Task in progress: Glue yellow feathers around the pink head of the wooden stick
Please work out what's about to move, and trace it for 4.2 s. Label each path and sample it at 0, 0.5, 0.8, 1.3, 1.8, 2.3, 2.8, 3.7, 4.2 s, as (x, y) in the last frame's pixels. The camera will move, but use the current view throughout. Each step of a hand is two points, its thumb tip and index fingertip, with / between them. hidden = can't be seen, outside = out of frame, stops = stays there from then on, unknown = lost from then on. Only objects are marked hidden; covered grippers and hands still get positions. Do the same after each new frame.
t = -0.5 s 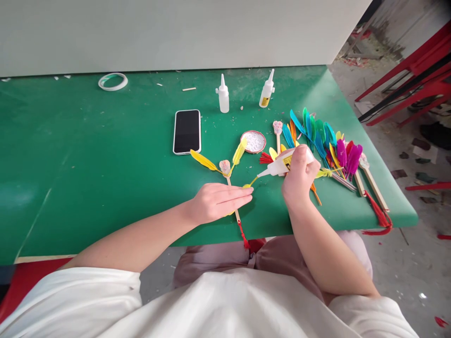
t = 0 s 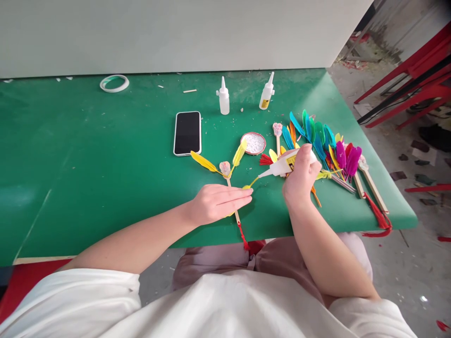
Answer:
right hand: (308, 146)/(282, 159) (297, 149)/(281, 166) (296, 149)/(280, 165) (298, 152)/(276, 161) (309, 151)/(282, 159) (318, 149)/(286, 158) (333, 142)/(289, 155) (320, 150)/(280, 158) (322, 144)/(282, 157)

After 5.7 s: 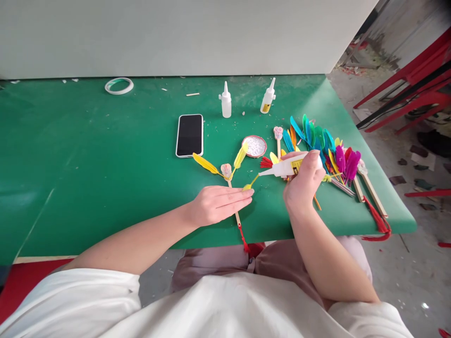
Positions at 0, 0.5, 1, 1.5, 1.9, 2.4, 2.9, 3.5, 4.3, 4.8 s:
white glue bottle with yellow label: (290, 166) (299, 167) (314, 156) (305, 178) (309, 172) (285, 164) (270, 169) stops
yellow feather: (247, 187) (248, 187) (249, 188) (252, 192) (252, 191) (215, 158) (211, 152) (209, 156) stops
left hand: (242, 205)/(252, 203) (242, 205)/(252, 203) (242, 206)/(252, 206) (247, 209)/(255, 210) (246, 208)/(255, 208) (215, 157)/(222, 153) (214, 145)/(213, 131) (210, 149)/(210, 133) (211, 151)/(210, 137) (211, 151)/(211, 138)
right hand: (317, 152)/(285, 161) (315, 157)/(288, 161) (332, 141)/(308, 147) (299, 172)/(290, 174) (301, 163)/(297, 166) (285, 166)/(282, 160) (260, 175)/(265, 163) (267, 180)/(284, 163) (226, 186)/(230, 179) (227, 186)/(228, 179)

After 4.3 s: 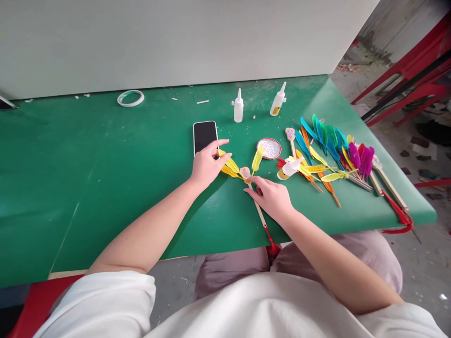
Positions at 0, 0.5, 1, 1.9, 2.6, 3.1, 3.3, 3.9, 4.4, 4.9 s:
left hand: (231, 155)/(229, 142) (230, 155)/(229, 143) (212, 143)/(215, 135) (215, 132)/(197, 114) (202, 137)/(210, 136) (202, 139)/(209, 133) (202, 139)/(210, 135) (202, 139)/(209, 135) (225, 154)/(229, 149) (222, 162)/(229, 154)

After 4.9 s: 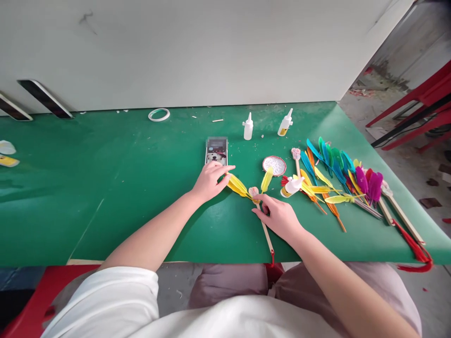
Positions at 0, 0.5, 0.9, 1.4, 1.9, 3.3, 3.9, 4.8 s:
right hand: (256, 209)/(254, 201) (258, 208)/(257, 208) (265, 201)/(259, 198) (260, 205)/(252, 201) (260, 204)/(252, 200) (258, 207)/(253, 202) stops

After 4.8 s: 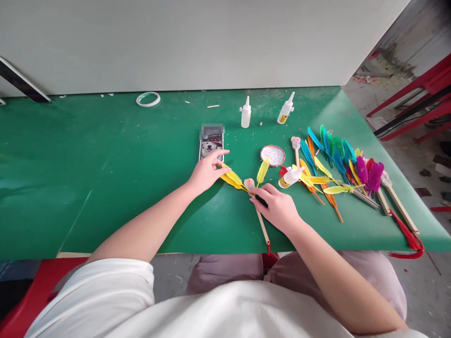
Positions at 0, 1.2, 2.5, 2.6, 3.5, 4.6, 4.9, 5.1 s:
left hand: (229, 169)/(230, 152) (229, 171)/(230, 156) (234, 175)/(234, 160) (234, 175)/(234, 160) (234, 176)/(234, 161) (234, 175)/(234, 161) stops

